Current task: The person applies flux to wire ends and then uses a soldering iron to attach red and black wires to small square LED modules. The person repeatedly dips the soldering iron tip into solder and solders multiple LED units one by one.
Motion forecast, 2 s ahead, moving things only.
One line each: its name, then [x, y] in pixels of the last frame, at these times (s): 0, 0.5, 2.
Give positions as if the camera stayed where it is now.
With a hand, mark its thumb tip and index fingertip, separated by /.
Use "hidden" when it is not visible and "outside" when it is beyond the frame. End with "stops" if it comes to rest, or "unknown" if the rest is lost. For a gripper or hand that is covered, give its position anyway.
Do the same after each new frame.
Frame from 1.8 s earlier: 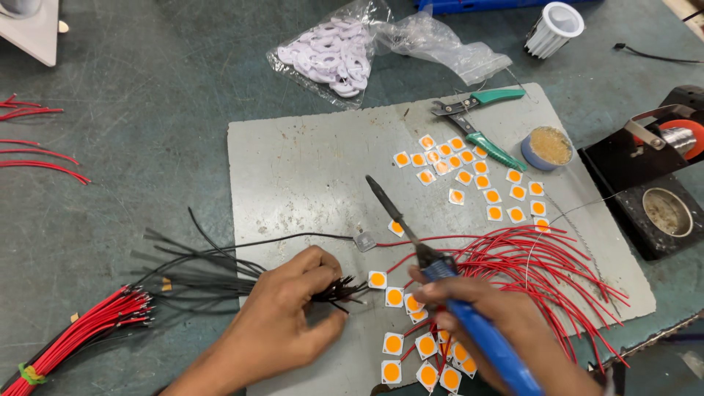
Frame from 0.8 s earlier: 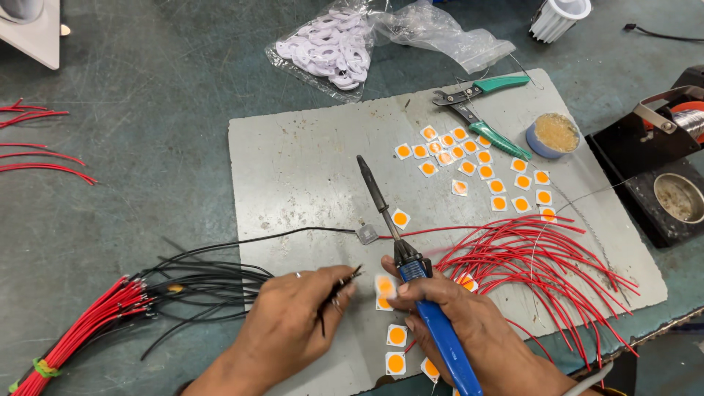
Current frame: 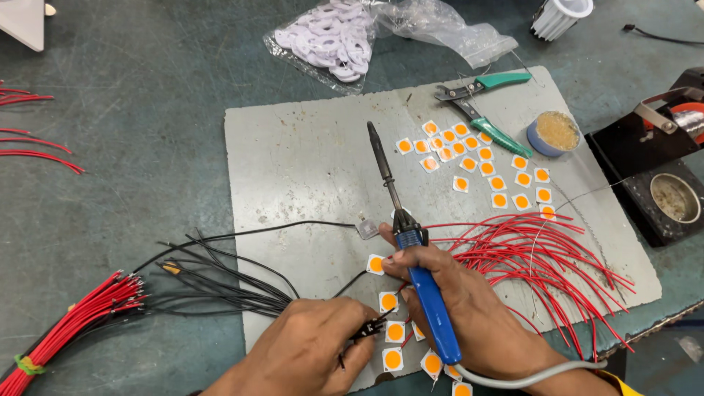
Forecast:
blue soldering iron: [410, 240] [448, 250] [524, 327]
left hand: [366, 346]/[368, 324] [353, 354]/[349, 330] [357, 361]/[353, 344]
right hand: [412, 297]/[403, 258] [442, 305]/[443, 269] [519, 346]/[517, 329]

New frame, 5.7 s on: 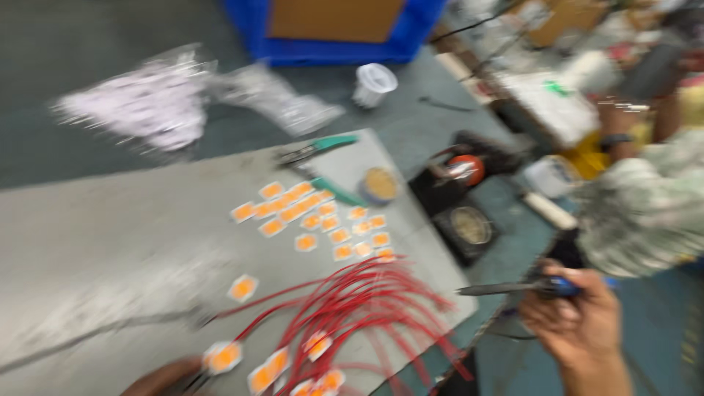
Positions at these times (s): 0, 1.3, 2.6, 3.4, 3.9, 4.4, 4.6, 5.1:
blue soldering iron: [553, 287] [473, 321] outside outside outside outside outside [408, 343]
left hand: outside/[209, 386] outside outside outside outside outside outside outside
right hand: [575, 275]/[556, 278] [475, 299]/[488, 319] outside/[436, 393] outside outside outside outside outside/[406, 393]

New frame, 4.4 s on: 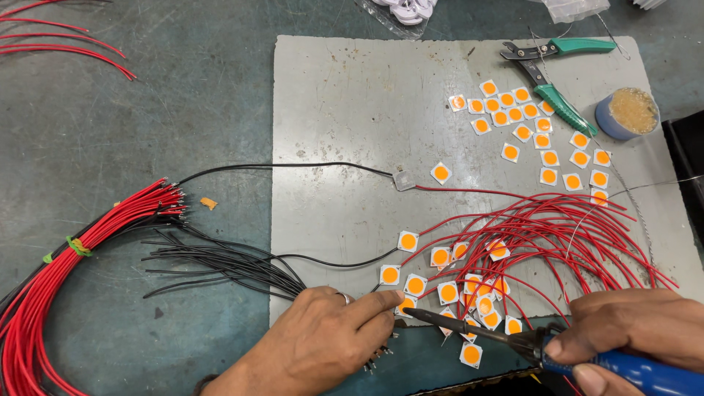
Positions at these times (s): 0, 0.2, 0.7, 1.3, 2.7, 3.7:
blue soldering iron: [550, 349] [546, 350] [605, 287] [466, 266] [565, 349] [565, 342]
bunch of black wires: [253, 270] [253, 270] [233, 268] [249, 284] [264, 269] [267, 268]
square LED module: [389, 275] [389, 275] [385, 250] [391, 245] stops
square LED module: [406, 306] [406, 306] [378, 267] [387, 261] stops
left hand: [376, 340]/[378, 321] [375, 340]/[379, 320] [367, 294]/[363, 275] [355, 311]/[382, 291] [376, 323]/[381, 308] [383, 323]/[383, 315]
right hand: [568, 368]/[562, 347] [568, 371]/[560, 350] [599, 357]/[584, 330] [450, 302]/[452, 290] [593, 371]/[585, 347] [595, 368]/[586, 344]

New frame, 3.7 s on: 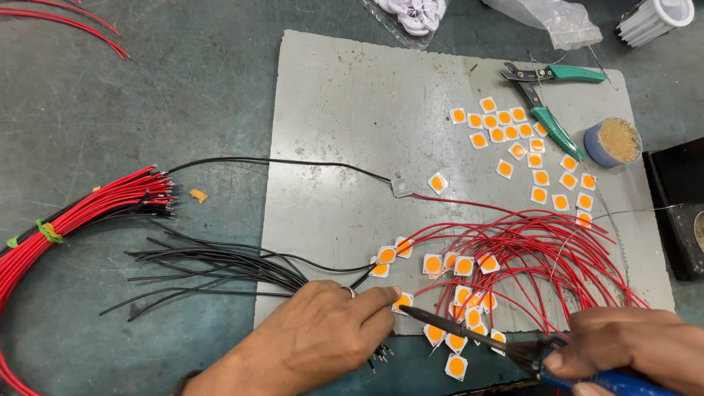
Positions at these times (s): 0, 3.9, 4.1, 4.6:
blue soldering iron: [548, 359] [684, 358] [684, 343] [672, 352]
bunch of black wires: [253, 267] hidden [197, 267] [260, 315]
square LED module: [403, 303] hidden [355, 278] [372, 270]
right hand: [576, 386]/[568, 362] outside/[696, 349] outside/[702, 329] [686, 354]/[655, 332]

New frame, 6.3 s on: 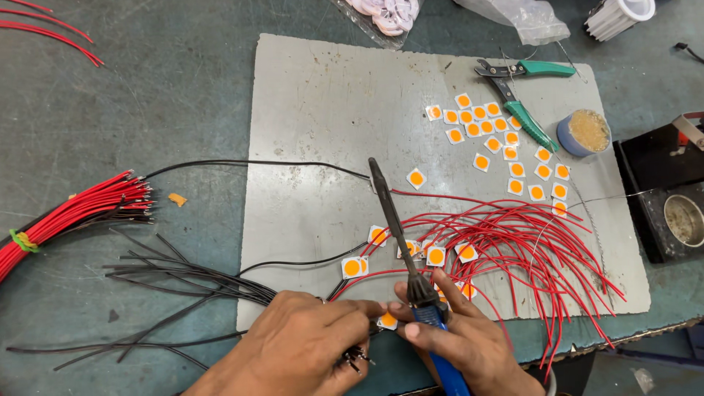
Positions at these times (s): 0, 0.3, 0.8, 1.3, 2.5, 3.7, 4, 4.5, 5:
blue soldering iron: [428, 314] [435, 307] [610, 354] [541, 358] [533, 354] [451, 292] [432, 286] [423, 279] [429, 276]
bunch of black wires: [231, 285] [231, 286] [240, 281] [245, 280] [244, 282] [222, 298] [203, 302] [253, 311] [229, 313]
square LED module: [388, 319] [387, 318] [392, 315] [394, 313] [395, 312] [398, 291] [389, 275] [380, 307] hidden
square LED module: hidden hidden [416, 310] [416, 310] [416, 310] [416, 310] [394, 310] [403, 309] [396, 307]
left hand: [357, 361]/[349, 345] [356, 360]/[359, 329] [353, 341]/[365, 320] [364, 342]/[369, 323] [362, 336]/[362, 327] [358, 310]/[358, 271] [331, 261]/[333, 242] [364, 383]/[365, 362] [346, 355]/[345, 333]
right hand: [410, 337]/[413, 327] [416, 335]/[421, 326] [603, 368]/[606, 345] [563, 377]/[556, 352] [547, 369]/[547, 349] [430, 327]/[441, 316] [401, 319]/[420, 300] [393, 322]/[410, 292] [394, 319]/[418, 290]

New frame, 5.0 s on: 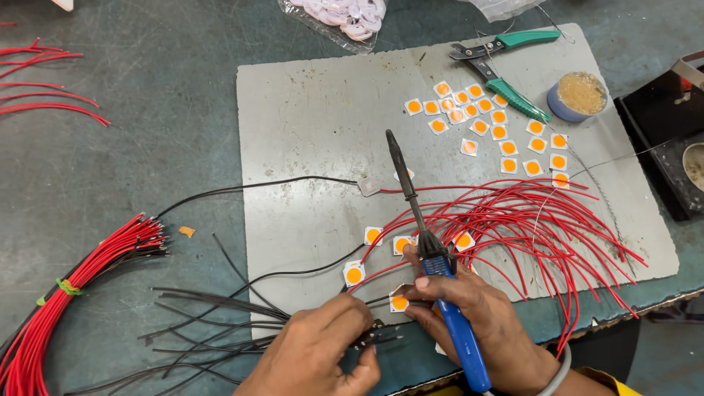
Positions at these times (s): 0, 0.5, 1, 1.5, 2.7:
blue soldering iron: [437, 266] [433, 274] [499, 291] [562, 346] [538, 338]
bunch of black wires: [253, 324] [248, 325] [254, 324] [263, 321] [267, 322]
left hand: [367, 352]/[363, 331] [371, 358]/[356, 344] [374, 353]/[371, 333] [381, 346]/[374, 333] [384, 344]/[375, 336]
right hand: [410, 312]/[425, 282] [406, 314]/[420, 283] [481, 323]/[492, 292] [586, 358]/[579, 337] [550, 359]/[547, 337]

